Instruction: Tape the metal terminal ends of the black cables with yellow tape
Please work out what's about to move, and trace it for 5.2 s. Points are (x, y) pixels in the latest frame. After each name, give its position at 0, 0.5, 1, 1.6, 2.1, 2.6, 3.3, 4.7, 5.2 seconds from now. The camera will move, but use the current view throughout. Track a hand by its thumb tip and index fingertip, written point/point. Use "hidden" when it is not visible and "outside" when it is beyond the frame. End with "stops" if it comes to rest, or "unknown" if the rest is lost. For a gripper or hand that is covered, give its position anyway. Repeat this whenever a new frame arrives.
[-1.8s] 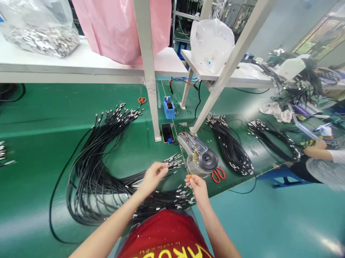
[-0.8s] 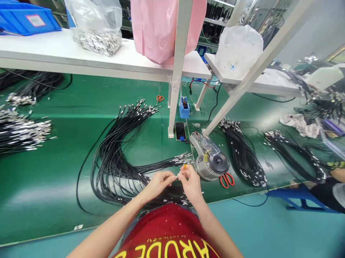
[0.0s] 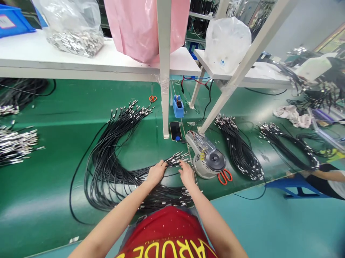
black cable with metal terminals: (168, 166) (168, 166) (175, 173) (173, 177) (170, 174) (169, 169) (170, 171) (174, 176) (171, 179)
small piece of yellow tape: (181, 162) (188, 155) (182, 165) (190, 166) (174, 173) (180, 173) (173, 170) (176, 176) (177, 177)
left hand: (166, 167)/(168, 167) (165, 167)/(167, 165) (173, 173)/(175, 176) (175, 177)/(177, 179) (173, 173)/(172, 177) (170, 171)/(171, 171) (171, 172)/(172, 175) (174, 180)/(177, 179) (170, 180)/(172, 185)
right hand: (183, 171)/(179, 162) (185, 163)/(186, 155) (182, 172)/(181, 165) (183, 174)/(185, 166) (180, 178)/(173, 174) (179, 172)/(178, 174) (174, 172)/(174, 174) (178, 172)/(177, 177) (180, 173)/(179, 178)

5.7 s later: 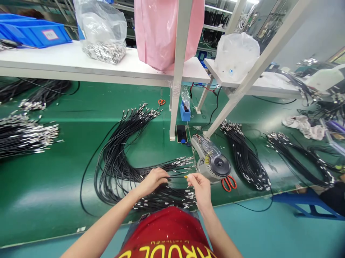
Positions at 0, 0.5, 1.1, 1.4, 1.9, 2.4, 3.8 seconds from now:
black cable with metal terminals: (172, 176) (172, 178) (182, 184) (185, 187) hidden hidden hidden
small piece of yellow tape: (186, 176) (187, 176) (184, 184) (187, 187) hidden hidden hidden
left hand: (166, 178)/(169, 175) (169, 180)/(170, 183) (183, 182)/(183, 190) (185, 191)/(186, 196) (177, 192)/(181, 191) (171, 174)/(174, 174) (183, 193)/(185, 195)
right hand: (189, 174)/(188, 177) (190, 174)/(189, 178) (187, 180)/(185, 184) (193, 179)/(191, 181) (203, 160)/(200, 162) (220, 167)/(220, 160) (187, 180)/(187, 171)

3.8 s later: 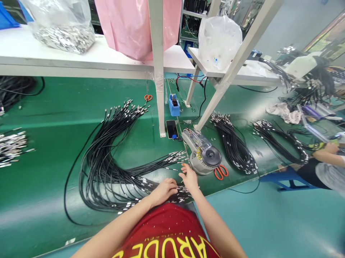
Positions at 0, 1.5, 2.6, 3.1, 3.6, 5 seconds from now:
black cable with metal terminals: hidden (173, 171) (169, 171) (168, 167) (166, 167) (164, 167)
small piece of yellow tape: (182, 164) (179, 158) (173, 170) (171, 170) (170, 167) (167, 167)
left hand: (178, 187)/(179, 189) (172, 171)/(174, 174) (171, 170)/(171, 170) (169, 168)/(170, 168) (167, 167)/(167, 169) (166, 166)/(166, 171)
right hand: (181, 175)/(180, 166) (181, 168)/(178, 159) (177, 175)/(170, 176) (171, 168)/(171, 171) stops

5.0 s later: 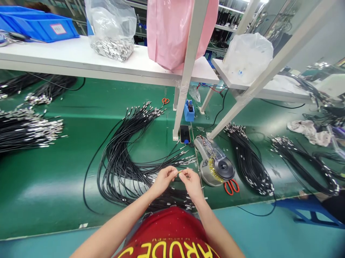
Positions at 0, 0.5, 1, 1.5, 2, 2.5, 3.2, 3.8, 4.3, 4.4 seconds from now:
black cable with metal terminals: (176, 172) (176, 173) (176, 172) (175, 176) (178, 178) (181, 176) (176, 179) (182, 184) (184, 186) hidden
small piece of yellow tape: (180, 172) (179, 172) (178, 172) (177, 175) (180, 177) (183, 176) (183, 178) (186, 183) (186, 186) hidden
left hand: (179, 171)/(177, 176) (178, 171)/(176, 176) (178, 171)/(176, 176) (178, 174)/(174, 180) (181, 181)/(182, 176) (183, 177)/(183, 177) (175, 180)/(175, 186) (184, 183)/(183, 190) (185, 186)/(184, 193) (183, 189)/(186, 184)
right hand: (180, 174)/(180, 176) (180, 175)/(180, 176) (179, 173)/(179, 176) (181, 176)/(178, 175) (185, 175)/(182, 179) (186, 173)/(184, 178) (186, 175)/(185, 179) (188, 182)/(186, 185) (188, 185)/(186, 188) (208, 183)/(205, 185)

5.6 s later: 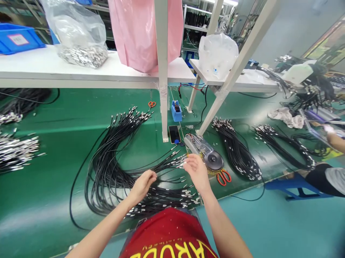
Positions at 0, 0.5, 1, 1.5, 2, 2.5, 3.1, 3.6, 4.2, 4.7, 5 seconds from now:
black cable with metal terminals: (158, 176) (178, 177) (175, 172) (173, 175) (174, 175) (174, 178) (172, 177) (172, 177) (171, 179) (175, 181) (174, 182)
small piece of yellow tape: (187, 157) (190, 161) (184, 170) (175, 175) (176, 174) (178, 171) (176, 176) (174, 176) (173, 178) (178, 180) (177, 181)
left hand: (155, 177)/(155, 181) (178, 176)/(179, 181) (175, 175)/(177, 176) (174, 176)/(176, 177) (174, 176)/(176, 178) (173, 179)/(175, 181) (173, 177)/(173, 179) (172, 177)/(174, 179) (171, 179)/(172, 182) (176, 182)/(177, 182) (169, 189)/(177, 183)
right hand: (187, 164)/(189, 158) (184, 172)/(189, 161) (184, 176)/(184, 176) (178, 175)/(177, 178) (178, 174)/(177, 175) (180, 174)/(178, 173) (177, 179)/(178, 179) (175, 176)/(176, 177) (177, 177)/(176, 175) (180, 178)/(179, 183) (180, 177)/(180, 184)

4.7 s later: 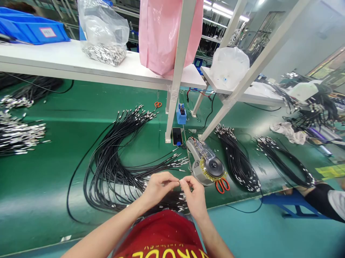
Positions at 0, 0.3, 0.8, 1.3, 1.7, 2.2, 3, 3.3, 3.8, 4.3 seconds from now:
black cable with metal terminals: (177, 182) (176, 183) (176, 187) (177, 187) (174, 195) hidden hidden hidden hidden hidden
black cable with metal terminals: hidden hidden hidden hidden hidden hidden (184, 178) (177, 173) stops
small piece of yellow tape: hidden hidden hidden hidden hidden hidden (224, 171) (223, 171) (178, 176) (177, 174)
left hand: (178, 183)/(179, 184) (170, 190)/(178, 184) (178, 186)/(175, 197) (178, 183)/(177, 194) (167, 196)/(164, 199) (160, 191)/(157, 191) (181, 177)/(183, 178) (177, 174)/(178, 175) (175, 175)/(176, 176) (175, 175)/(176, 177)
right hand: (182, 180)/(180, 184) (182, 179)/(181, 185) (183, 184)/(181, 189) (182, 184)/(180, 189) (192, 193)/(192, 200) (194, 192)/(193, 197) (227, 170)/(226, 172) (222, 169)/(218, 171) (178, 178)/(178, 177) (177, 176)/(177, 177)

